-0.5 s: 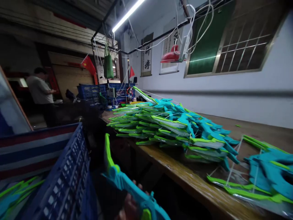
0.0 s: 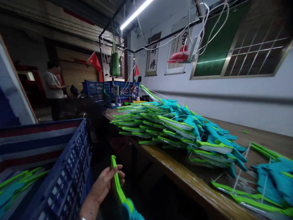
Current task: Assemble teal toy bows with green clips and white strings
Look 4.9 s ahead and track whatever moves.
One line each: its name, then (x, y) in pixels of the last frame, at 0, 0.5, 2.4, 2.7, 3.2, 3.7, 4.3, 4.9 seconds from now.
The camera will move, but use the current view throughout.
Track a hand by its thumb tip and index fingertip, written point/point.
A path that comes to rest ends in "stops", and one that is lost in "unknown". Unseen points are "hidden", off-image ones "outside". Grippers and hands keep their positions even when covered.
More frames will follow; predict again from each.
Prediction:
teal toy bow with green limbs: (133, 213) (153, 216) outside (148, 206) outside outside outside outside
white bow string: hidden hidden (134, 186) (142, 187) (154, 189) (157, 200) hidden hidden
left hand: (118, 165)/(120, 165) (134, 185)/(146, 193) (135, 183)/(140, 181) (145, 184)/(146, 172) (152, 184)/(152, 192) (158, 197)/(159, 204) (159, 196)/(157, 206) (159, 197)/(157, 213)

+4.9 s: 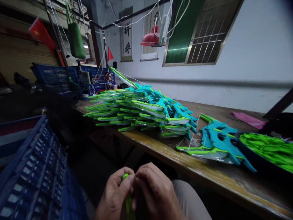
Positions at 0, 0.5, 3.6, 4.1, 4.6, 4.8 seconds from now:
teal toy bow with green limbs: (129, 207) (128, 208) (219, 133) stops
teal toy bow with green limbs: hidden hidden hidden outside (128, 128) (157, 146)
green plastic clip: hidden hidden hidden hidden (229, 146) (210, 161)
right hand: (142, 177)/(138, 185) (145, 176)/(142, 186) (267, 155)/(271, 153) unknown

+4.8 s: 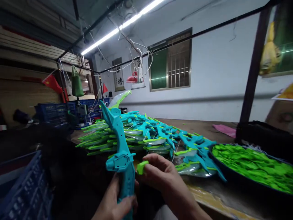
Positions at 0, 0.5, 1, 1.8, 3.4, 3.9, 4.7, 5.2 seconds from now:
teal toy bow with green limbs: (125, 164) (112, 172) (106, 180) (109, 182) hidden hidden (130, 188) (127, 189)
green plastic clip: (142, 167) (121, 174) (106, 182) (110, 183) hidden hidden hidden hidden
left hand: (135, 191)/(134, 179) (115, 184)/(118, 178) (106, 183)/(116, 177) (103, 183)/(118, 186) unknown
right hand: (145, 164)/(143, 160) (124, 171)/(121, 175) (110, 178)/(105, 180) (113, 182)/(122, 157) (215, 151)/(217, 151) (229, 150)/(232, 151) (131, 186)/(129, 190) (131, 186)/(126, 193)

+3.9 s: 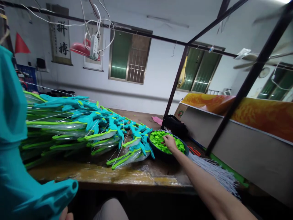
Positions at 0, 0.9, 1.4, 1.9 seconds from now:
right hand: (159, 135)/(160, 136) outside outside outside

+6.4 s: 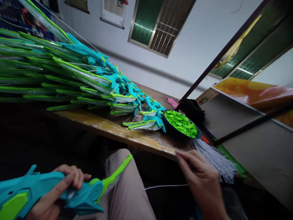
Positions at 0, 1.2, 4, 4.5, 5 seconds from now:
teal toy bow with green limbs: (21, 199) (23, 195) hidden hidden (25, 190)
white bow string: (165, 186) (132, 157) hidden outside (9, 137)
left hand: (71, 170)/(69, 179) (73, 175)/(70, 186) unknown
right hand: (178, 157)/(173, 155) (134, 157)/(133, 157) unknown

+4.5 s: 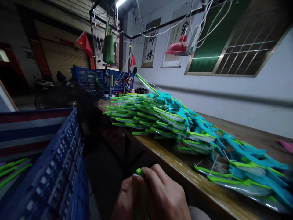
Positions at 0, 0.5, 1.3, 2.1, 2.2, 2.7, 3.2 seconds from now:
teal toy bow with green limbs: hidden (150, 202) (147, 212) (145, 216) (144, 216) stops
white bow string: (136, 175) (162, 163) (153, 187) (154, 191) (156, 198) (154, 194) (155, 195)
right hand: (143, 177)/(140, 183) (171, 146)/(167, 151) (152, 187)/(158, 196) (158, 190)/(159, 199) (158, 189)/(160, 198) (161, 197)/(155, 200) (162, 196)/(157, 194)

